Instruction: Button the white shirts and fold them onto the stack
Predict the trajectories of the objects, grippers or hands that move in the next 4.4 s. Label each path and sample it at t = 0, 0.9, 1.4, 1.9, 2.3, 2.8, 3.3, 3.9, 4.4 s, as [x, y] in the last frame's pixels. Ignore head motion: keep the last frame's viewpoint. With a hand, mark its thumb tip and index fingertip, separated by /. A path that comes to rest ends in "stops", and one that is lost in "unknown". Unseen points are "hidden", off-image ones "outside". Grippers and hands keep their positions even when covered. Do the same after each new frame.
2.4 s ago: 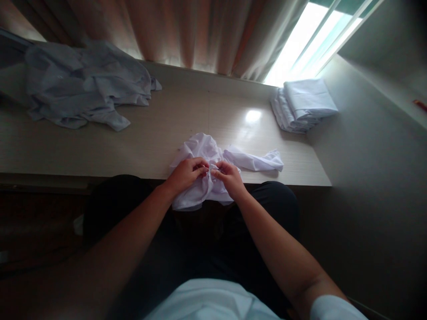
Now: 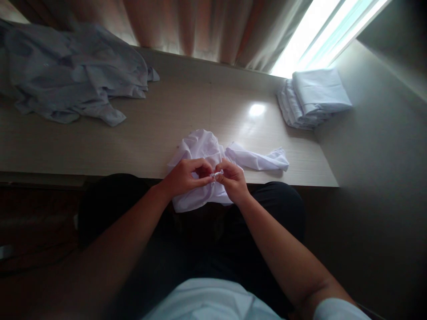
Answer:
left hand: [214, 181]/[211, 176] [211, 169]/[213, 169] [212, 171]/[214, 170] [212, 171]/[212, 170] [212, 177]/[210, 176] [212, 179]/[212, 178] [211, 179]/[212, 179] [208, 177]/[211, 177] [212, 174]/[212, 174]
right hand: [213, 176]/[216, 175] [216, 171]/[216, 170] [218, 170]/[218, 171] [217, 171]/[219, 165] [216, 178]/[217, 174] [215, 182]/[218, 178] [215, 180]/[218, 178] [216, 175]/[218, 175] [218, 170]/[217, 171]

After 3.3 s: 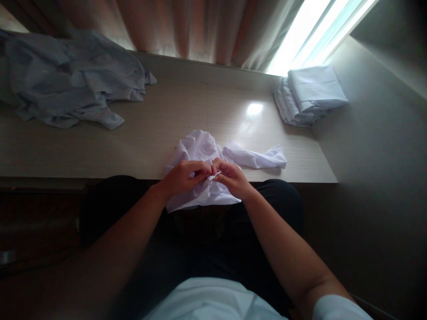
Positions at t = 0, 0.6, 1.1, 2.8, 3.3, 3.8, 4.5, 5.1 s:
left hand: [209, 177]/[210, 178] [206, 176]/[208, 176] [209, 173]/[209, 173] [166, 134]/[163, 132] [139, 127]/[126, 117] [203, 152]/[202, 140] [202, 162]/[202, 164] [209, 166]/[209, 168]
right hand: [212, 178]/[215, 176] [213, 173]/[215, 174] [215, 169]/[214, 169] [279, 143]/[280, 142] [274, 144]/[276, 143] [225, 154]/[231, 150] [217, 163]/[217, 159] [223, 160]/[222, 156]

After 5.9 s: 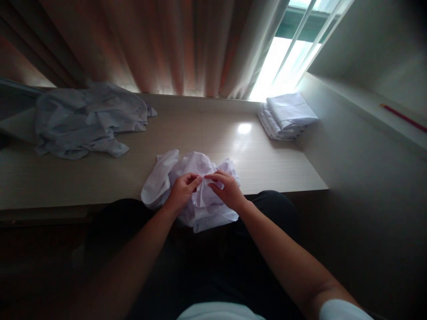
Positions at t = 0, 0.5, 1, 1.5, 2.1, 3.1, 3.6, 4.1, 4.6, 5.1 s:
right hand: [210, 184]/[204, 178] [208, 185]/[204, 179] [208, 186]/[211, 184] [205, 191]/[206, 187] [214, 185]/[203, 176] [209, 185]/[211, 182] [210, 183]/[211, 182] [209, 182]/[212, 183] [209, 182]/[212, 185] [209, 181]/[209, 181]

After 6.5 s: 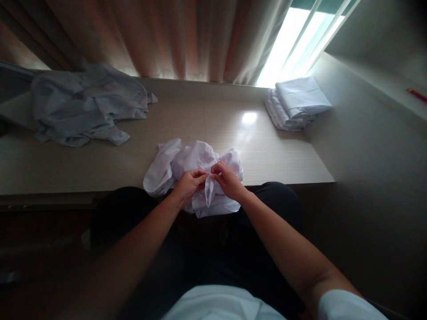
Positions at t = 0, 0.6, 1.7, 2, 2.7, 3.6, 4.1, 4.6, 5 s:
white long-sleeved shirt: [204, 184] [205, 184] [205, 185] [205, 185] [207, 190] stops

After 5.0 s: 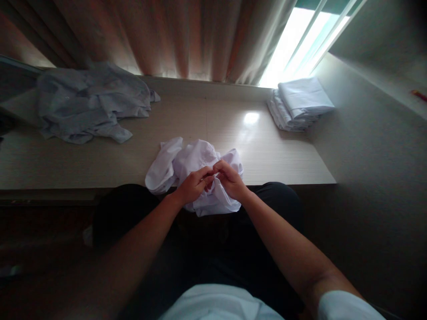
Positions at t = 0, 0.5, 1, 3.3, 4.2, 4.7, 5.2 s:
white long-sleeved shirt: [208, 190] [208, 188] [208, 186] [197, 187] [196, 183] [201, 168] [204, 192]
left hand: [215, 178]/[215, 180] [212, 175]/[210, 182] [212, 173]/[215, 168] [133, 160]/[141, 153] [117, 128]/[116, 141] [118, 74]/[112, 93] [151, 180]/[143, 183]
right hand: [217, 174]/[217, 176] [214, 175]/[214, 176] [216, 173]/[216, 177] [264, 165]/[264, 157] [268, 134]/[263, 139] [284, 94]/[285, 109] [267, 166]/[265, 169]

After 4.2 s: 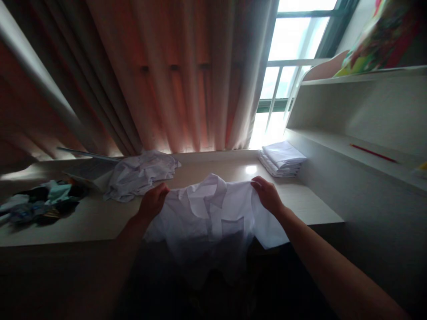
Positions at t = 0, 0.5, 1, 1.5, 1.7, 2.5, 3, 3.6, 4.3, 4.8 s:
white long-sleeved shirt: [211, 222] [214, 210] [217, 228] [193, 253] [189, 254] [206, 240] [199, 250] [203, 247] [205, 244] [210, 242]
left hand: [168, 189]/[164, 197] [174, 166]/[169, 173] [183, 220]/[176, 224] [172, 253]/[167, 258] [168, 251]/[166, 255] [195, 233]/[188, 232] [195, 246]/[190, 254] [184, 241]/[192, 243] [191, 257]/[191, 249] [193, 248]/[196, 237]
right hand: [253, 184]/[252, 187] [253, 163]/[257, 170] [257, 205]/[259, 209] [213, 234]/[213, 248] [205, 250]/[209, 266] [224, 229]/[222, 230] [221, 250]/[218, 251] [230, 232]/[231, 240] [232, 234]/[233, 238] [237, 231]/[239, 234]

